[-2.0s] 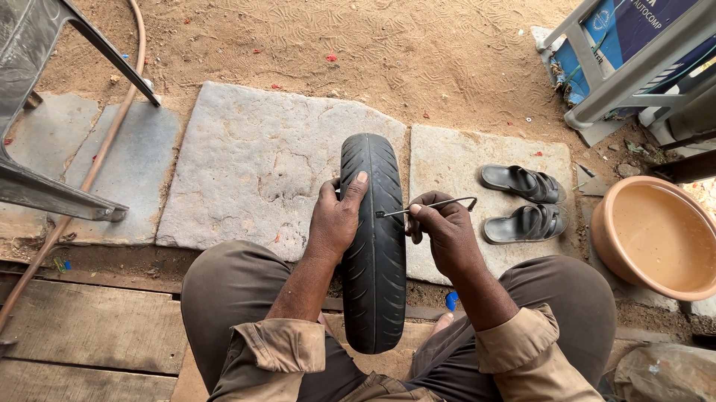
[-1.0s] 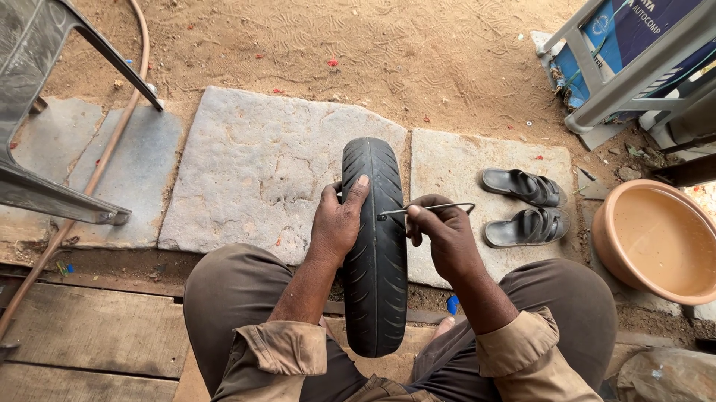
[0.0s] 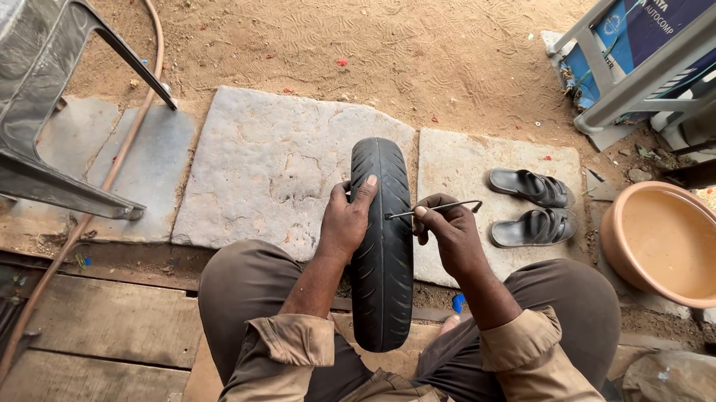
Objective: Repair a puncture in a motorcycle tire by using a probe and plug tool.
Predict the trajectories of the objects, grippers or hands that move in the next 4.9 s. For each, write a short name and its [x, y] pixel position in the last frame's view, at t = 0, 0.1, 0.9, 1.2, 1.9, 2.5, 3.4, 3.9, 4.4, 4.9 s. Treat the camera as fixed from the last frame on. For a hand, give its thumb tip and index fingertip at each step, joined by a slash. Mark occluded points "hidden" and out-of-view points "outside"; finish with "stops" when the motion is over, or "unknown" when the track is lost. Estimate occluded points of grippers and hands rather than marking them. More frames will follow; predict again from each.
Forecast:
right hand: [421, 210]/[416, 214] [421, 210]/[416, 214] [421, 209]/[415, 212] [419, 210]/[413, 214] [407, 219]/[409, 220] [419, 213]/[417, 216] [413, 217]/[413, 220] [423, 212]/[419, 214] [413, 215]/[413, 217] [426, 209]/[422, 213]

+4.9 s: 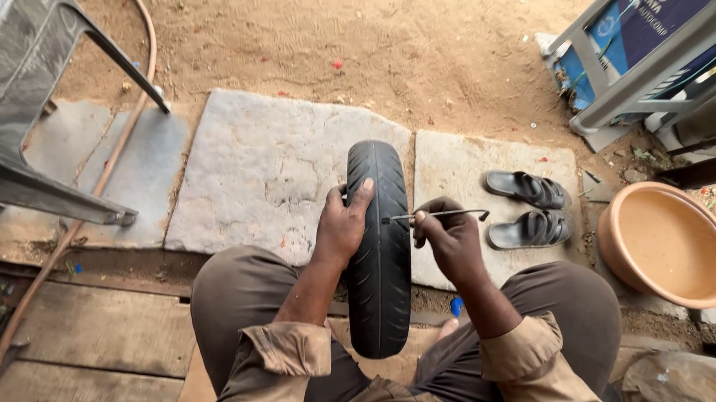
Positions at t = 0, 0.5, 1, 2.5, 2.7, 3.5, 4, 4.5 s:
black motorcycle tire: [379, 249] [379, 249] [379, 248] [382, 257] [382, 261] [380, 269] [379, 261] [372, 252]
bent metal probe tool: [441, 213] [435, 219] [444, 215] [440, 236] [440, 236] [472, 224] [463, 199] [444, 203]
left hand: [368, 184]/[347, 188] [367, 182]/[349, 190] [367, 182]/[348, 189] [372, 290]/[381, 320] [381, 302]/[378, 309] [377, 203]/[360, 200] [369, 190]/[355, 190] [366, 191]/[358, 189]
right hand: [421, 213]/[417, 217] [414, 219]/[412, 222] [420, 214]/[417, 216] [420, 215]/[411, 196] [419, 216]/[410, 196] [450, 203]/[424, 196] [451, 197]/[434, 190] [432, 208]/[420, 206]

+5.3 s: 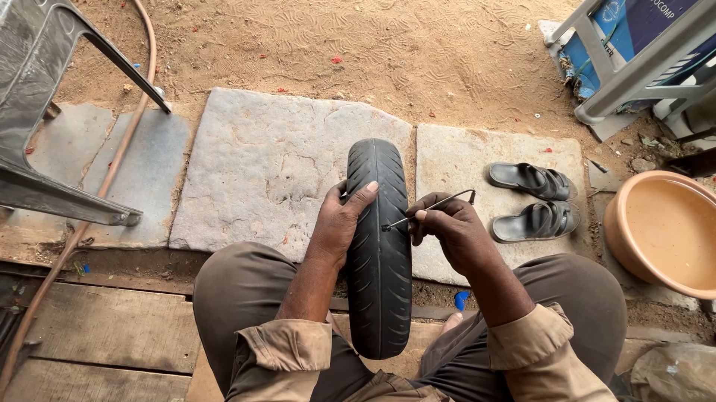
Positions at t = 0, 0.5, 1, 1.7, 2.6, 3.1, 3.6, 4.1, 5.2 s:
bent metal probe tool: [433, 207] [431, 207] [430, 204] [441, 199] [442, 202] [453, 252] [457, 263] [464, 252] [450, 250]
left hand: [371, 186]/[355, 186] [372, 186]/[358, 185] [372, 186]/[358, 185] [373, 188]/[358, 186] [366, 185]/[351, 183] [350, 186]/[302, 164] [368, 201]/[362, 192] [376, 193]/[370, 187] [368, 189]/[363, 184]
right hand: [422, 213]/[413, 214] [419, 214]/[409, 214] [420, 212]/[410, 212] [431, 206]/[422, 205] [431, 208]/[419, 204] [432, 231]/[420, 220] [439, 256]/[431, 248] [442, 245]/[439, 238] [426, 242]/[423, 233]

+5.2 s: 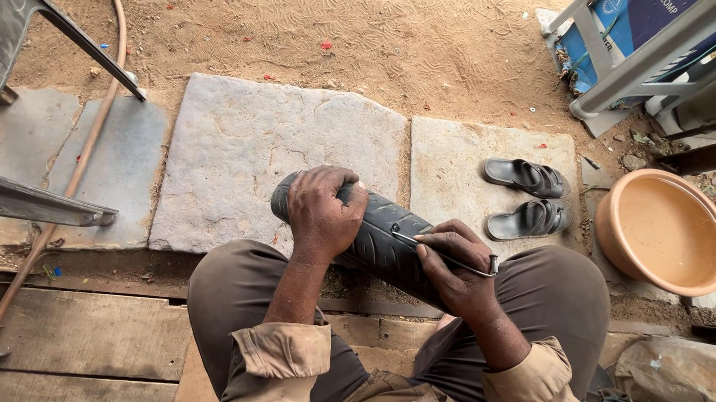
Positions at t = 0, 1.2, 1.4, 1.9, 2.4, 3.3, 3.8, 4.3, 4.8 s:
black motorcycle tire: [370, 236] [372, 237] [372, 237] [371, 237] [372, 238] [371, 239] [371, 240] [384, 240] [385, 246]
bent metal probe tool: [447, 256] [447, 255] [447, 256] [445, 257] [446, 258] [448, 250] [449, 250] [469, 244] [465, 251]
left hand: [360, 188]/[355, 181] [360, 189]/[354, 182] [359, 189]/[353, 182] [358, 189]/[353, 183] [358, 189]/[352, 183] [359, 190]/[353, 183] [359, 190]/[353, 183] [374, 200]/[366, 182] [386, 205]/[376, 186]
right hand: [422, 247]/[419, 237] [423, 248]/[419, 237] [422, 249]/[419, 236] [421, 253]/[416, 239] [420, 254]/[415, 240] [424, 246]/[419, 235] [424, 247]/[418, 237] [444, 241]/[437, 239] [444, 246]/[440, 244]

